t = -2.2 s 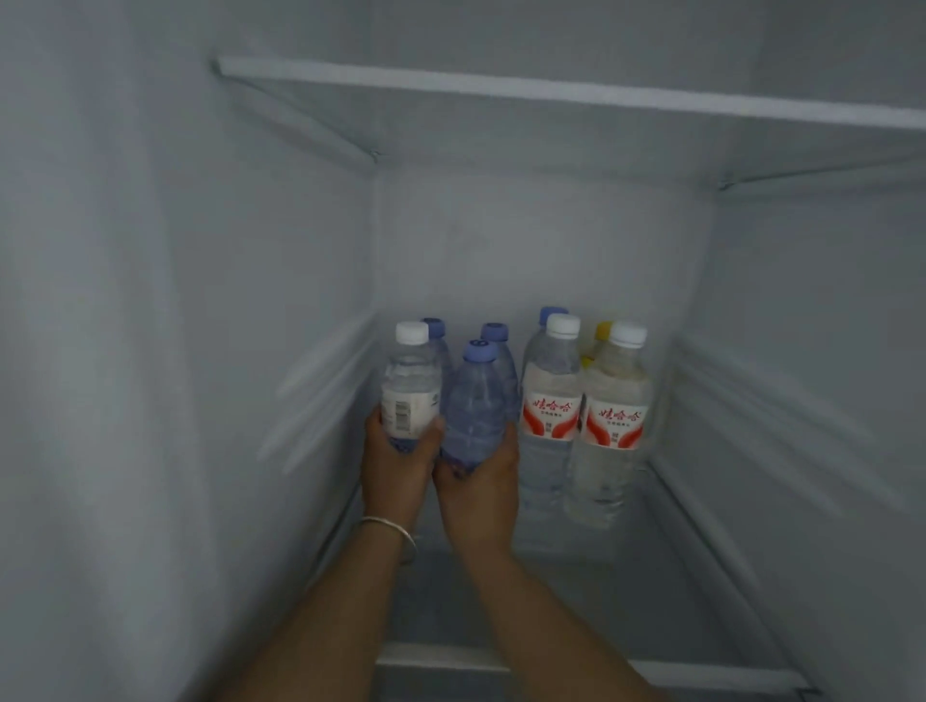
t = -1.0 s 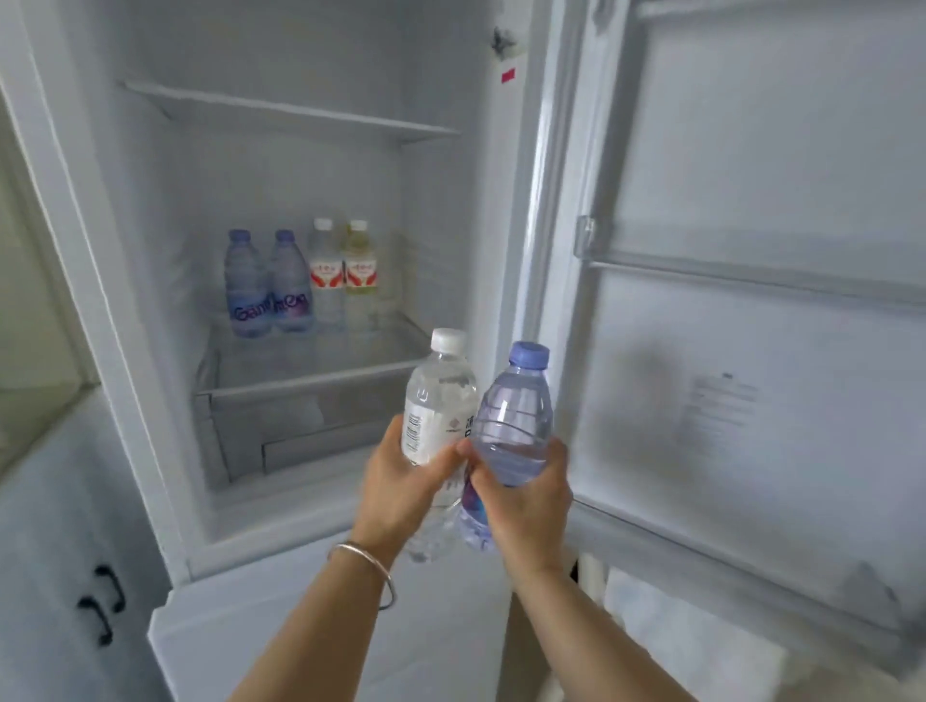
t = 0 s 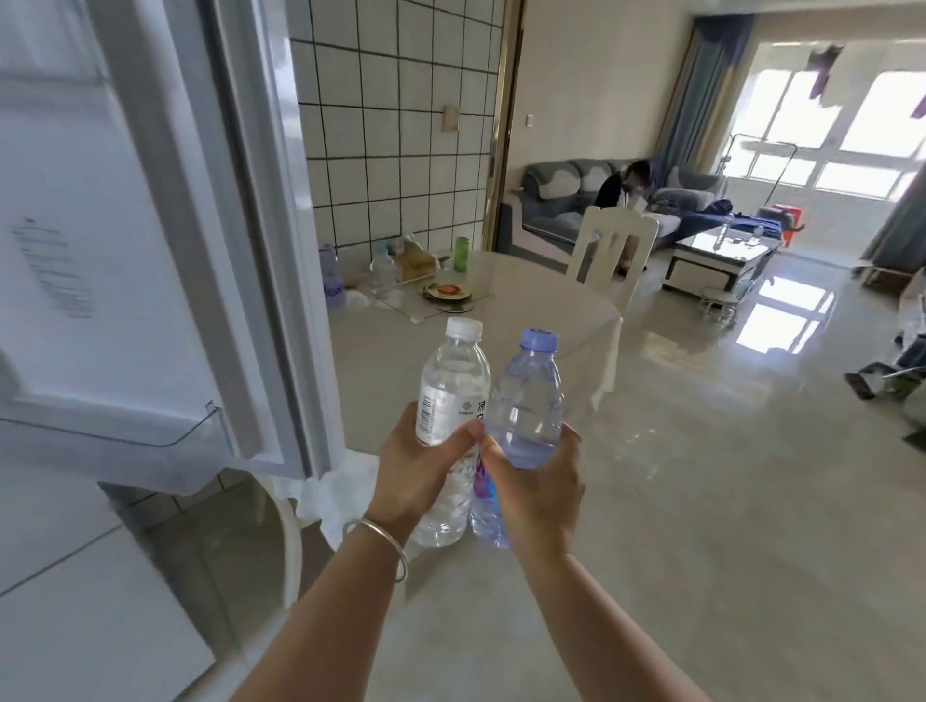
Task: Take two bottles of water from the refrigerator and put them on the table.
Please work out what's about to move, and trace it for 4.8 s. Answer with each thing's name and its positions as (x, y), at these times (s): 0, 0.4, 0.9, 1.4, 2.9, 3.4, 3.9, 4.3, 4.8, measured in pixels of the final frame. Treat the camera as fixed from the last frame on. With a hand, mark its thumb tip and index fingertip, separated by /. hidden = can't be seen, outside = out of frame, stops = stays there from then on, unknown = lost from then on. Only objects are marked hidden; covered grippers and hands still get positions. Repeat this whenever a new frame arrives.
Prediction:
clear water bottle with white cap and white label: (450, 427) (482, 277) (425, 245) (348, 261) (318, 277) (321, 278) (321, 278) (321, 278) hidden
blue water bottle with colorful label: (518, 434) (523, 285) (452, 251) (373, 258) (341, 281) (343, 283) (343, 283) (343, 283) hidden
left hand: (479, 425)/(457, 410) (499, 279)/(482, 286) (441, 245)/(420, 256) (366, 264)/(348, 268) (336, 285)/(316, 285) (354, 277)/(329, 272) (441, 347)/(411, 345) (488, 478)/(454, 489) outside
right hand: (482, 434)/(533, 419) (497, 284)/(530, 282) (438, 249)/(455, 249) (365, 261)/(374, 262) (335, 290)/(344, 281) (367, 274)/(372, 268) (449, 334)/(434, 323) (505, 461)/(457, 444) outside/(309, 661)

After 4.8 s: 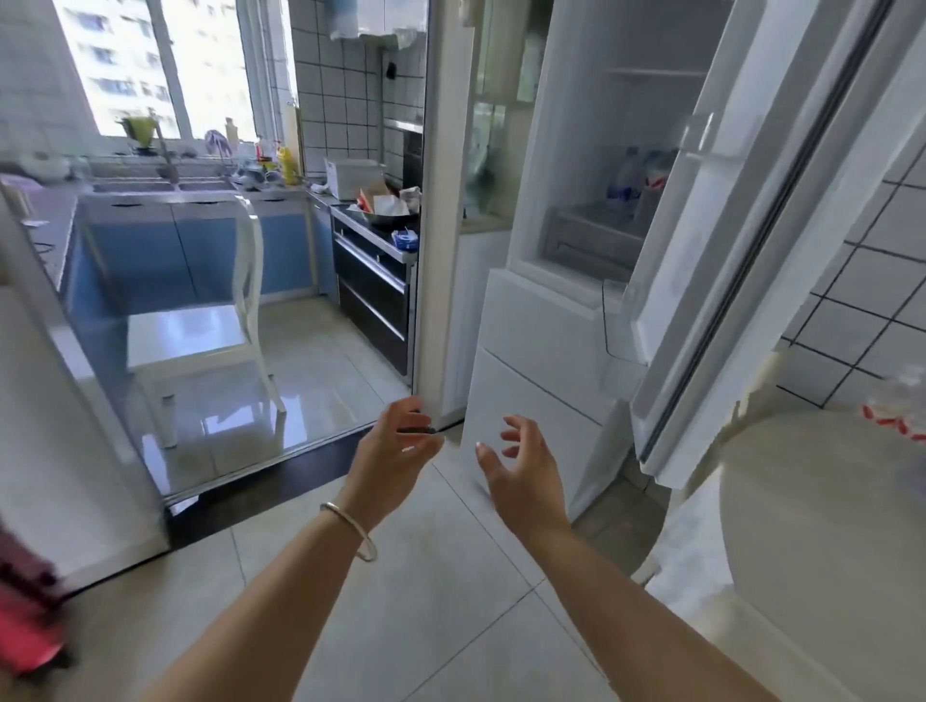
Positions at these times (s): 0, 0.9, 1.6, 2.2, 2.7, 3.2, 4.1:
water bottle with red and white label: hidden (652, 178) (652, 178) (655, 175) (657, 181) (623, 167) (534, 288)
water bottle with red and white label: hidden (674, 183) (674, 183) (681, 186) (683, 189) (648, 176) (524, 301)
left hand: (437, 438)/(425, 405) (497, 244)/(497, 232) (592, 195)/(596, 184) (658, 187)/(656, 178) (665, 192)/(660, 182) (634, 172)/(633, 164) (520, 291)/(555, 294)
right hand: (479, 440)/(503, 416) (541, 235)/(556, 232) (626, 196)/(643, 195) (669, 178)/(703, 182) (668, 185)/(685, 185) (633, 167)/(650, 170) (522, 279)/(531, 294)

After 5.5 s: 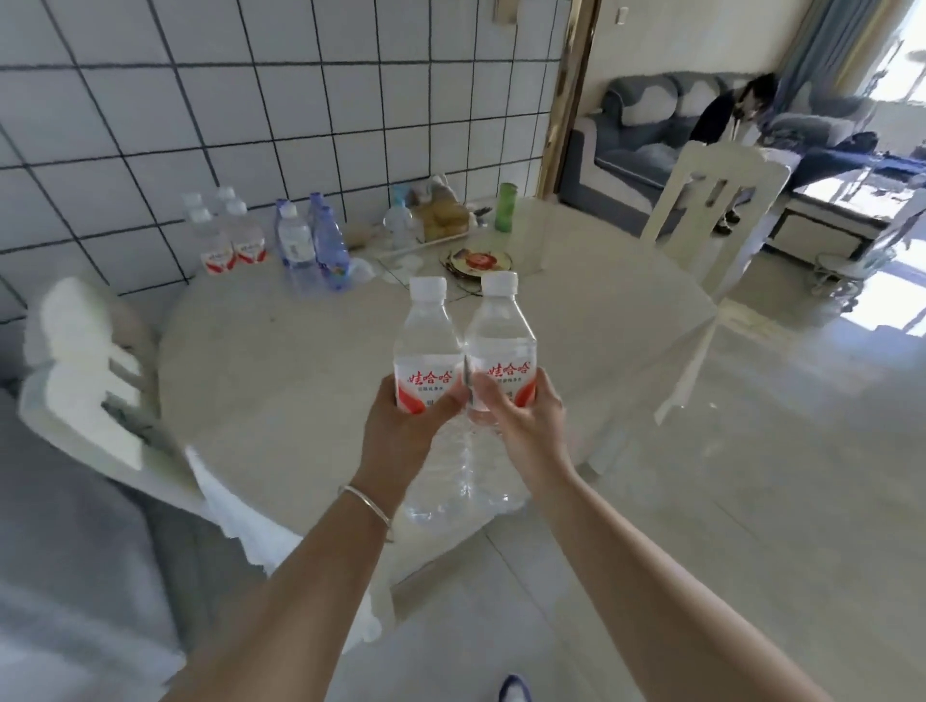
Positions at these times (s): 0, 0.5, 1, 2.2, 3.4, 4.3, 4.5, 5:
water bottle with red and white label: (430, 394) (388, 301) (263, 253) (226, 280) (224, 272) (224, 272) (224, 272) hidden
water bottle with red and white label: (501, 388) (436, 277) (302, 228) (255, 253) (260, 260) (260, 260) (260, 260) hidden
left hand: (471, 385)/(441, 372) (415, 293)/(389, 300) (291, 253)/(268, 254) (249, 285)/(228, 283) (297, 326)/(265, 309) outside unknown
right hand: (465, 377)/(492, 379) (413, 293)/(426, 294) (291, 248)/(304, 250) (247, 283)/(261, 259) (330, 314)/(340, 295) outside outside unknown

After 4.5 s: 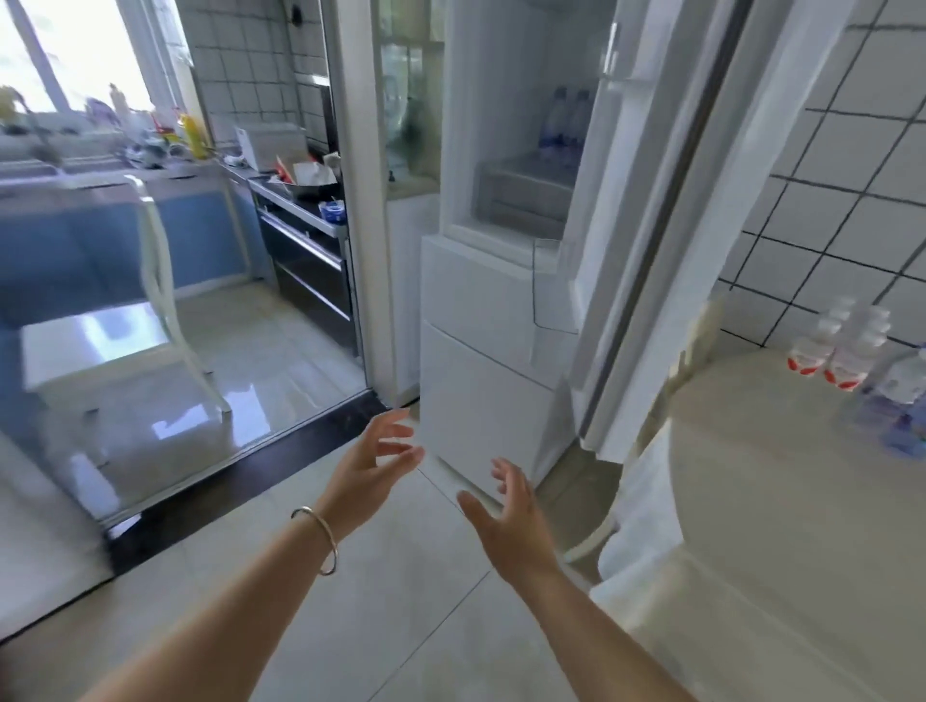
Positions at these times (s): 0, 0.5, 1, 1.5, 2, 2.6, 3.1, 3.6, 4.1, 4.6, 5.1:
blue Ganten water bottle: (554, 124) (554, 124) (554, 124) (554, 124) (554, 124) (555, 126) (553, 125) (537, 108) (474, 172) (443, 252) (419, 393)
blue Ganten water bottle: (577, 127) (577, 127) (577, 127) (577, 127) (577, 127) (576, 134) (576, 135) (564, 122) (495, 189) (453, 295) (396, 458)
left hand: (422, 450)/(413, 415) (358, 293)/(354, 273) (421, 192)/(420, 179) (495, 150)/(498, 139) (544, 122)/(544, 124) (564, 122)/(562, 125) (561, 117)/(558, 130) (546, 102)/(544, 109) (481, 161)/(489, 182) (442, 238)/(460, 265) (422, 378)/(436, 407)
right hand: (455, 487)/(491, 455) (388, 292)/(418, 284) (444, 192)/(463, 193) (506, 157)/(526, 156) (554, 130)/(570, 131) (563, 118)/(585, 107) (560, 128)/(578, 119) (546, 113)/(565, 97) (470, 161)/(506, 169) (439, 265)/(462, 274) (387, 412)/(424, 438)

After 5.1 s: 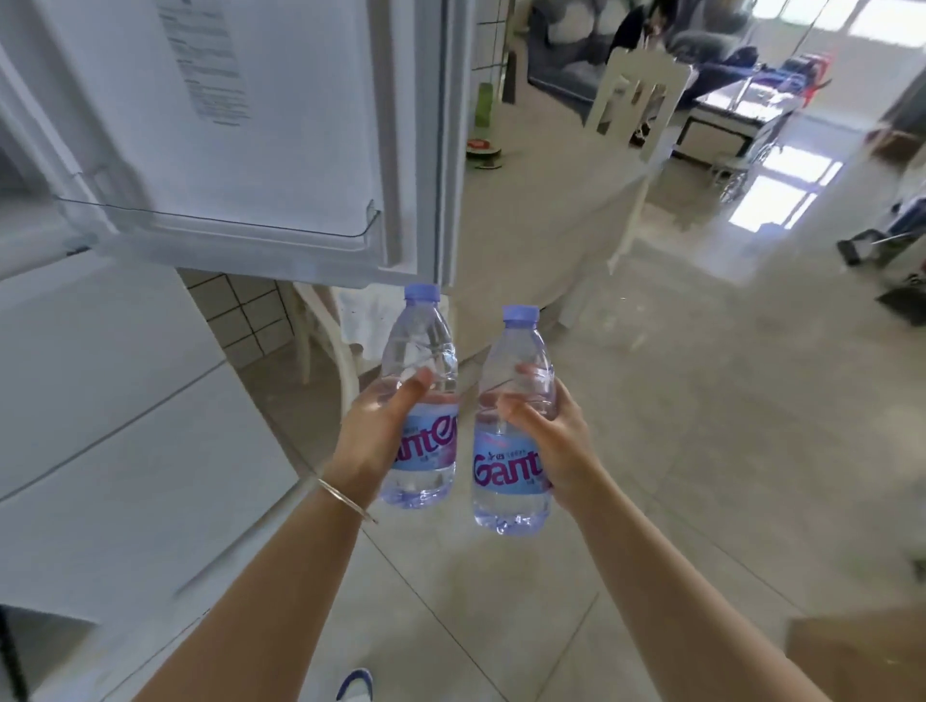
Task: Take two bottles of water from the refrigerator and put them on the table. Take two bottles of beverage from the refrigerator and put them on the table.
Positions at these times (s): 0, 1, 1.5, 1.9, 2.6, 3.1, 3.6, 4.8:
blue Ganten water bottle: (418, 398) (533, 199) (469, 160) (410, 149) (363, 155) (362, 157) (367, 147) hidden
blue Ganten water bottle: (514, 421) (596, 175) (517, 122) (441, 109) (388, 102) (387, 111) (392, 111) (514, 93)
left hand: (431, 370)/(431, 385) (550, 167)/(538, 193) (475, 131)/(473, 147) (421, 115)/(412, 144) (380, 145)/(358, 147) (380, 146)/(357, 149) (387, 141)/(360, 138) (545, 284)/(533, 294)
right hand: (494, 407)/(506, 380) (582, 172)/(580, 170) (499, 132)/(499, 129) (425, 128)/(430, 121) (378, 133)/(385, 117) (378, 144)/(385, 128) (386, 147)/(392, 134) (567, 256)/(519, 265)

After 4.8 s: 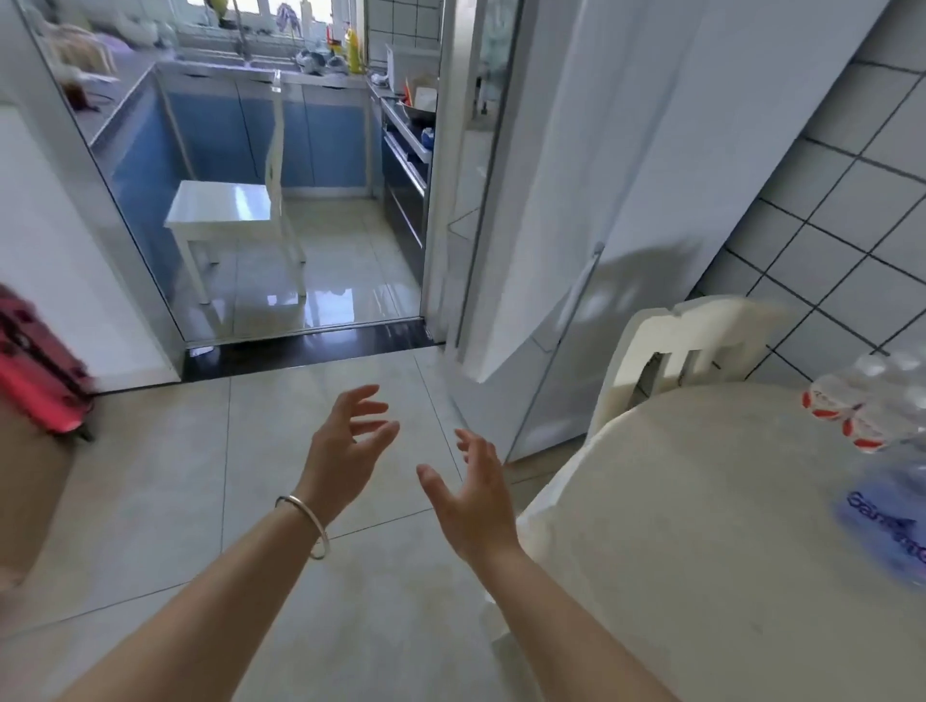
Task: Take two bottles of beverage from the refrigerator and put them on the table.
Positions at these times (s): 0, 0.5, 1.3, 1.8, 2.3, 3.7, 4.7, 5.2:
tall clear bottle with blue cap: hidden hidden (702, 76) (702, 76) (702, 76) (683, 52) (469, 116) (322, 212)
drink bottle with yellow cap and label: hidden hidden (716, 84) (716, 84) (716, 84) (707, 66) (467, 140) (288, 264)
left hand: (396, 420)/(381, 386) (303, 277)/(300, 247) (430, 120)/(430, 100) (526, 94)/(531, 82) (629, 85)/(634, 79) (687, 55)/(689, 66) (463, 125)/(482, 139) (296, 224)/(344, 257)
right hand: (420, 464)/(451, 426) (320, 264)/(363, 259) (460, 132)/(492, 139) (541, 109)/(568, 112) (643, 89)/(670, 97) (685, 62)/(705, 75) (456, 128)/(467, 139) (283, 234)/(308, 256)

